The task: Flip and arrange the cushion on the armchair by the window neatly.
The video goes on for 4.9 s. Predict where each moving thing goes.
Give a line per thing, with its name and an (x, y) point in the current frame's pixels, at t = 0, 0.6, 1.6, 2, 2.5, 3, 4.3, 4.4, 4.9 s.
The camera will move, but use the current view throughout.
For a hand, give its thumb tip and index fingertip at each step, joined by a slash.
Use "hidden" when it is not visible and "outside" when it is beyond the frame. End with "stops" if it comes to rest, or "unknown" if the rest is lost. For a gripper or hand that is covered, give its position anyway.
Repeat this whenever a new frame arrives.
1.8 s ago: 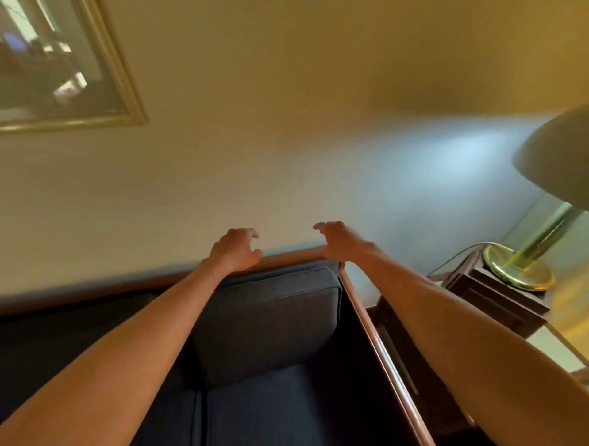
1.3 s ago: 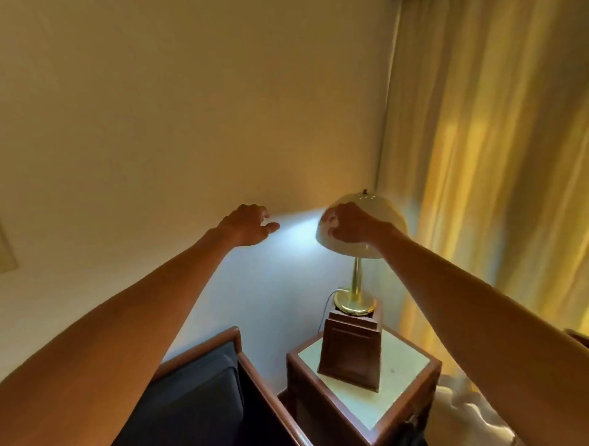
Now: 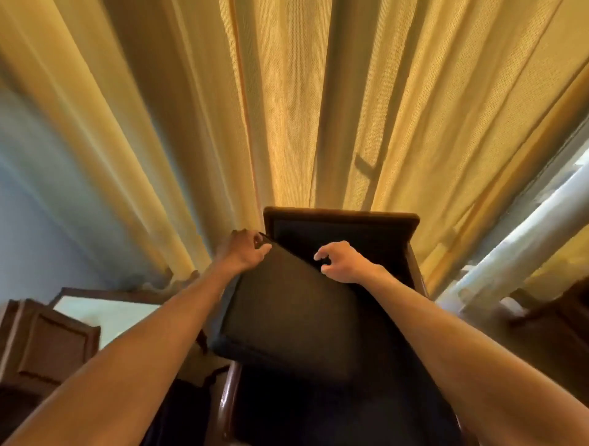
dark armchair back cushion: (287, 313) (287, 301) (362, 291) (353, 282) (358, 278) (339, 283) (352, 282) (362, 289) (346, 316)
left hand: (272, 243)/(262, 241) (250, 315)/(212, 308) (333, 292)/(331, 251) (303, 291)/(308, 248) (330, 288)/(327, 247) (331, 292)/(325, 245) (304, 275)/(301, 237) (290, 287)/(287, 251) (288, 322)/(287, 278)
right hand: (324, 268)/(316, 258) (285, 329)/(273, 303) (406, 273)/(387, 233) (387, 272)/(378, 241) (402, 278)/(404, 232) (373, 292)/(378, 250) (371, 301)/(369, 270) (366, 300)/(362, 270) (367, 333)/(366, 285)

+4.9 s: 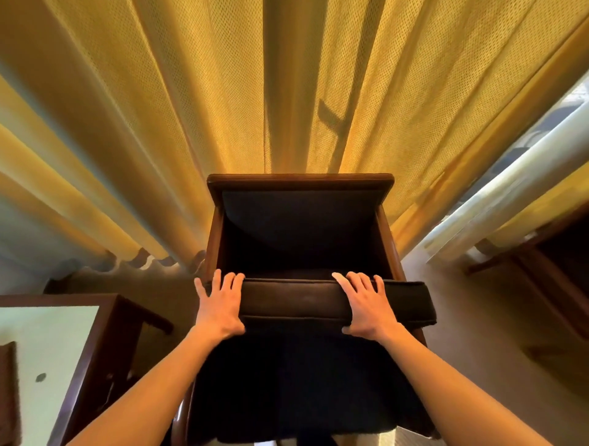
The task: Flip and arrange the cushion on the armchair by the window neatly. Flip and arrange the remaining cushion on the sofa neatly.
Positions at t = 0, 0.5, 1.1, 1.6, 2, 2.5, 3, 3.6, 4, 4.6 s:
dark armchair back cushion: (313, 315) (311, 254) (305, 233) (306, 209) (305, 213) (305, 217) (308, 238) hidden hidden hidden
left hand: (244, 326)/(240, 272) (267, 267)/(271, 227) (260, 248)/(264, 214) (300, 218)/(293, 186) (262, 227)/(255, 193) (232, 228)/(218, 202) (33, 239)/(32, 222) unknown
right hand: (338, 329)/(336, 272) (346, 267)/(339, 229) (337, 248)/(334, 212) (315, 231)/(312, 188) (333, 230)/(344, 193) (354, 220)/(361, 196) (131, 202)/(119, 188) unknown

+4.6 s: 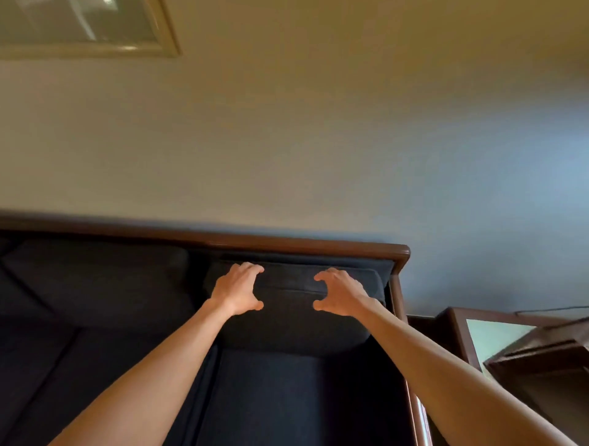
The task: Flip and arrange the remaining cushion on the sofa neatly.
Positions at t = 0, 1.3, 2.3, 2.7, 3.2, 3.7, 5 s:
dark sofa back cushion: (290, 305) (308, 309) (321, 305) stops
dark sofa back cushion: (101, 285) (101, 285) (101, 285) (101, 285) (110, 281) (121, 285) (124, 282)
left hand: (263, 305)/(261, 266) (252, 306)/(260, 261) (168, 285)/(174, 267) (62, 278)/(66, 249) (57, 275)/(67, 235) (67, 282)/(77, 243) outside
right hand: (314, 303)/(316, 275) (343, 319)/(343, 274) (217, 288)/(220, 270) (96, 277)/(105, 252) (127, 284)/(126, 240) (146, 290)/(146, 245) outside/(1, 232)

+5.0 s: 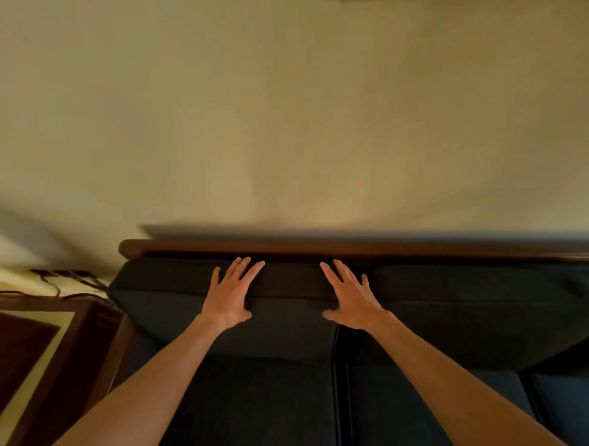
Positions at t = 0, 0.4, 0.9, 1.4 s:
left hand: (253, 313)/(261, 258) (188, 312)/(192, 268) (190, 315)/(193, 267) (191, 307)/(189, 269)
right hand: (323, 312)/(323, 260) (319, 313)/(316, 262) (292, 327)/(286, 273) (295, 314)/(289, 266)

